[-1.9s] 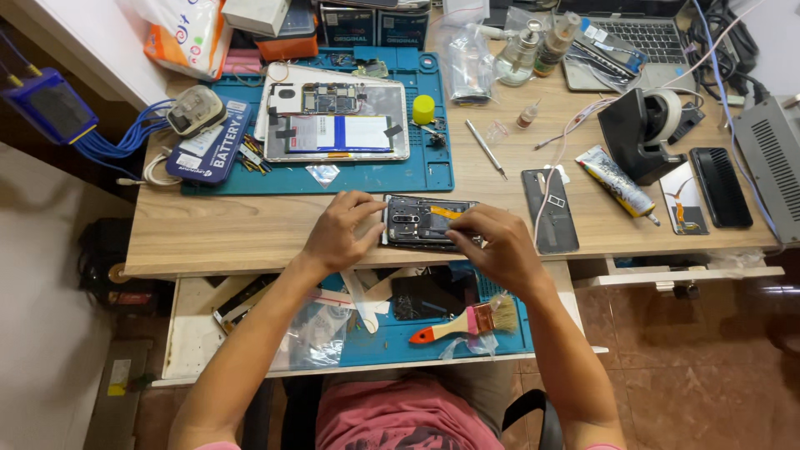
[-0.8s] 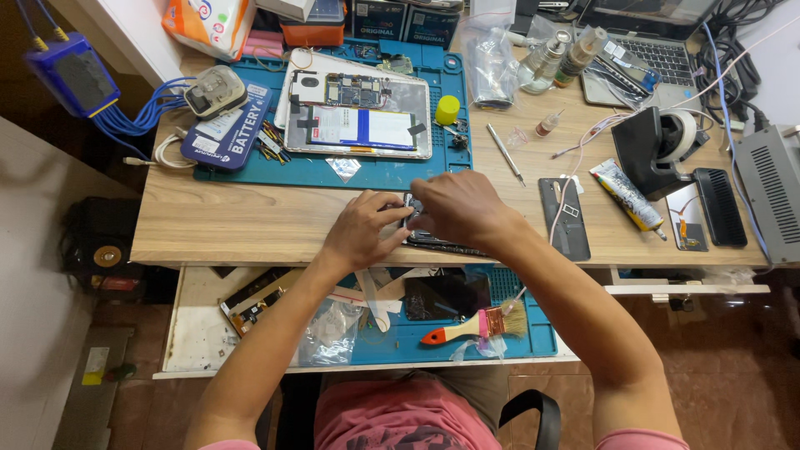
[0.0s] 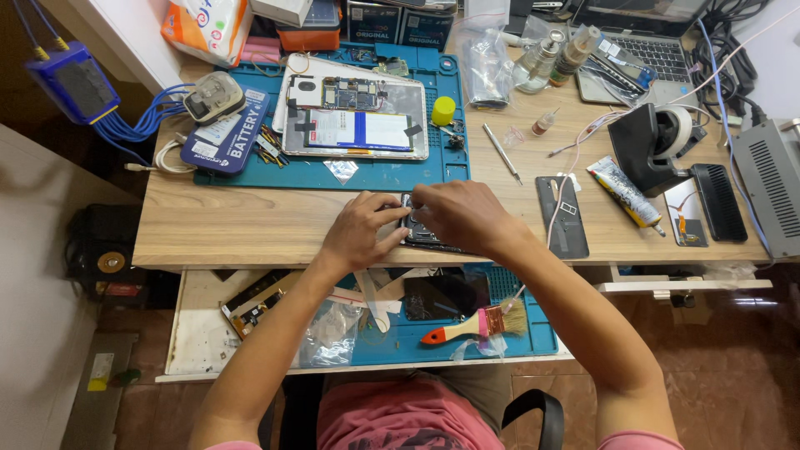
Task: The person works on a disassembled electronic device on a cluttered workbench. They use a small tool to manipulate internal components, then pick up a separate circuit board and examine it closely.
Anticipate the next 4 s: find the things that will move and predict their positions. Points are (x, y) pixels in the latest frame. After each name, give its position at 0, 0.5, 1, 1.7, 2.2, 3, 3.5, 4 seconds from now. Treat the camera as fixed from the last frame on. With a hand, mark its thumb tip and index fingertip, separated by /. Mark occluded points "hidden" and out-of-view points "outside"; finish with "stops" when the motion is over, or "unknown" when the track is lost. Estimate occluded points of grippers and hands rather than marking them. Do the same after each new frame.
left hand: (407, 231)/(409, 214) (407, 230)/(408, 213) (405, 230)/(409, 213) (405, 227)/(405, 227) stops
right hand: (428, 212)/(418, 204) (427, 216)/(417, 205) (429, 221)/(418, 202) (429, 217)/(429, 213) (431, 229)/(432, 225) (414, 232)/(404, 207) (416, 228)/(413, 209) (428, 224)/(419, 211)

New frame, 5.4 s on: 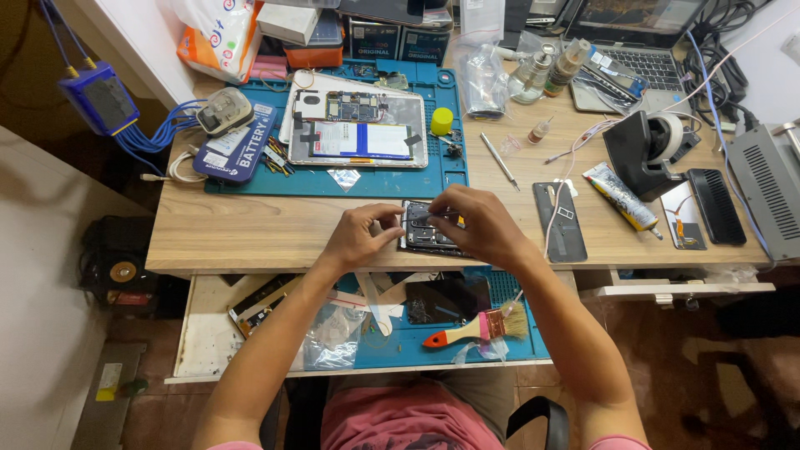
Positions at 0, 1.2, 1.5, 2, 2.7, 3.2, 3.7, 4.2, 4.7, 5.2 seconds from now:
precision screwdriver with red cap: (442, 215) (464, 236) (464, 236) (455, 234) (442, 231) (448, 230) stops
left hand: (404, 230)/(407, 216) (400, 236)/(411, 232) (402, 236)/(412, 232) (402, 237)/(412, 232) (400, 238)/(412, 233) (401, 237)/(413, 232) (401, 237)/(412, 232) (402, 237)/(412, 232) (402, 237)/(413, 232) (402, 237)/(414, 223)
right hand: (435, 220)/(431, 213) (454, 237)/(457, 234) (455, 235)/(456, 235) (444, 233)/(432, 226) (446, 234)/(439, 229) (449, 235)/(436, 219) (449, 237)/(438, 221) (449, 230)/(442, 222) (445, 230)/(445, 219) (453, 234)/(447, 223)

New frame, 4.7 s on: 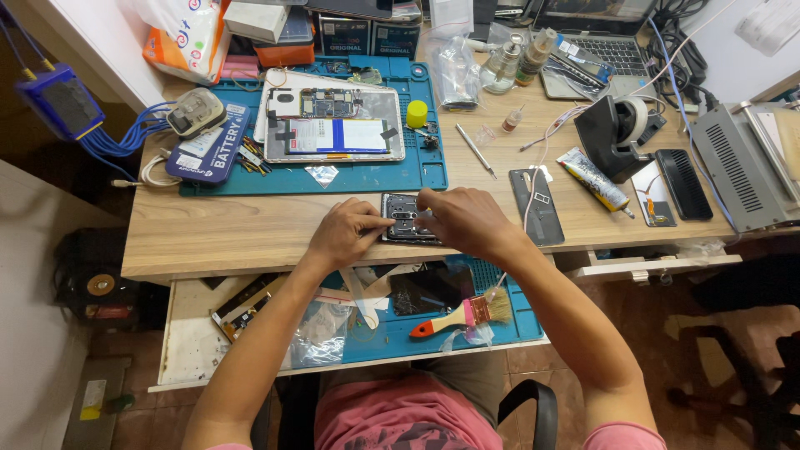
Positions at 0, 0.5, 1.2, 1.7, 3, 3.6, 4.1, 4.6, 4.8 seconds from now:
opened smartphone with orange flex cable: (416, 221) (421, 222) (430, 221) (442, 222) (433, 215) (423, 215) stops
precision screwdriver with red cap: (429, 218) (430, 217) (455, 222) (539, 214) (483, 197) (429, 210) (434, 203) (456, 185) (503, 166)
small black motherboard cover plate: (402, 217) (402, 217) (402, 217) (402, 217) (402, 217) (402, 217) (404, 215) (421, 198) (461, 174)
left hand: (383, 230)/(393, 224) (382, 229)/(393, 215) (395, 225)/(401, 209) (499, 216)/(502, 198) (411, 244)/(406, 200) (401, 238)/(395, 183) (400, 241)/(394, 179) (404, 234)/(391, 173) (402, 235)/(390, 173)
right hand: (423, 219)/(423, 208) (431, 222)/(425, 212) (448, 229)/(446, 219) (541, 213)/(544, 208) (481, 208)/(469, 200) (429, 218)/(422, 194) (425, 207)/(421, 192) (435, 189)/(434, 172) (481, 168)/(483, 152)

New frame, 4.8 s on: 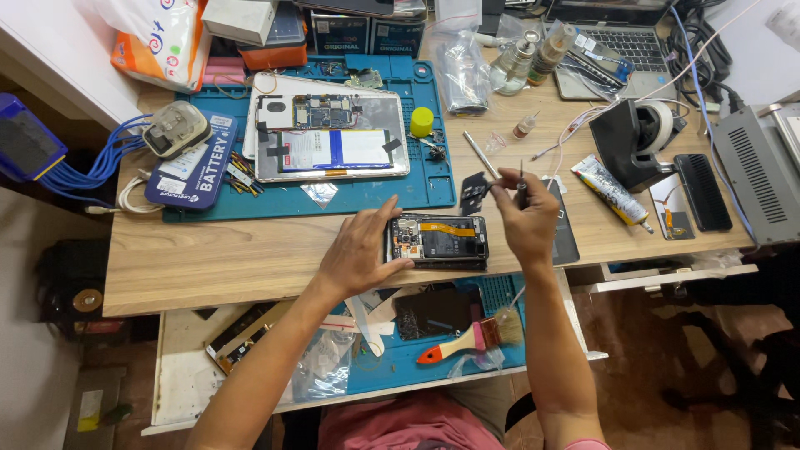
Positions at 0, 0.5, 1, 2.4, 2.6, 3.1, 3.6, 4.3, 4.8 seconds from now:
opened smartphone with orange flex cable: (436, 240) (441, 240) (442, 240) (441, 252) (441, 257) (435, 270) (444, 298) (472, 345) (476, 345)
precision screwdriver with red cap: (521, 190) (538, 155) (482, 162) (518, 212) stops
small black motherboard cover plate: (474, 194) (506, 171) (464, 176) stops
left hand: (411, 263)/(396, 195) (413, 264)/(397, 200) (413, 263)/(398, 201) (402, 285)/(410, 291) (433, 303)/(434, 287) (445, 297)/(437, 290) (448, 325)/(440, 309) (460, 327)/(467, 308) (472, 335)/(476, 317)
right hand: (496, 189)/(499, 173) (520, 162)/(521, 145) (472, 164)/(470, 153) (446, 285)/(449, 230) (446, 288)/(450, 232) (456, 286)/(456, 245) (465, 323)/(467, 279) (487, 335)/(480, 326) (489, 334)/(482, 322)

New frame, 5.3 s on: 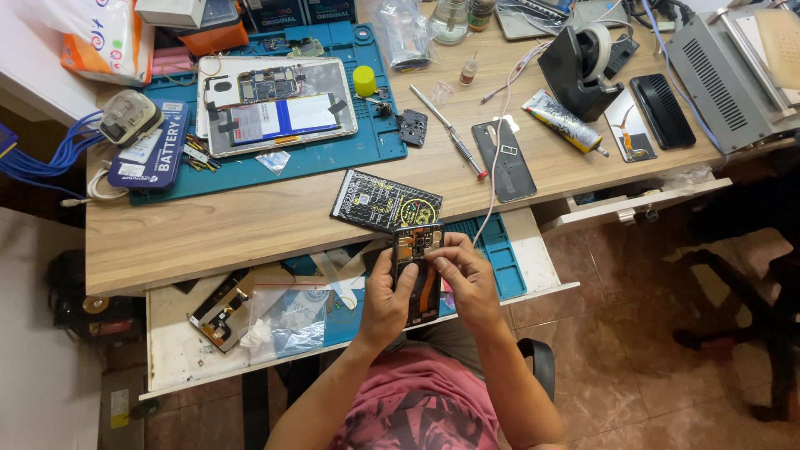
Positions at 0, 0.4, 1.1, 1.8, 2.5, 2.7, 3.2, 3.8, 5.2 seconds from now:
right hand: (437, 260)/(426, 255) (436, 265)/(450, 241) (428, 269)/(454, 223) (428, 277)/(422, 266) (429, 266)/(447, 221) (427, 264)/(450, 234) (428, 272)/(430, 270) (431, 266)/(456, 221) (432, 267)/(449, 220)

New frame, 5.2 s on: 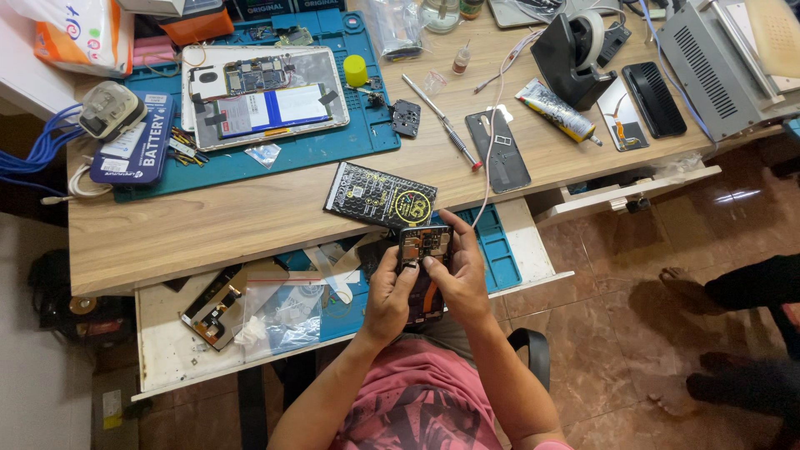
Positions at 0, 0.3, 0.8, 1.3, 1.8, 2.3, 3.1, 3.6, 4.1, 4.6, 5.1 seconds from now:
left hand: (411, 263)/(422, 250) (404, 255)/(415, 243) (408, 247)/(414, 241) (406, 250)/(413, 247) (413, 253)/(417, 251) (411, 257)/(416, 257) stops
right hand: (428, 259)/(444, 212) (424, 266)/(431, 250) (421, 264)/(418, 252) (419, 266)/(425, 251) (423, 261)/(448, 242) (420, 262)/(453, 225) (419, 264)/(449, 216) (421, 268)/(442, 221) (422, 270)/(442, 223) (421, 271)/(443, 224) (423, 270)/(452, 227)

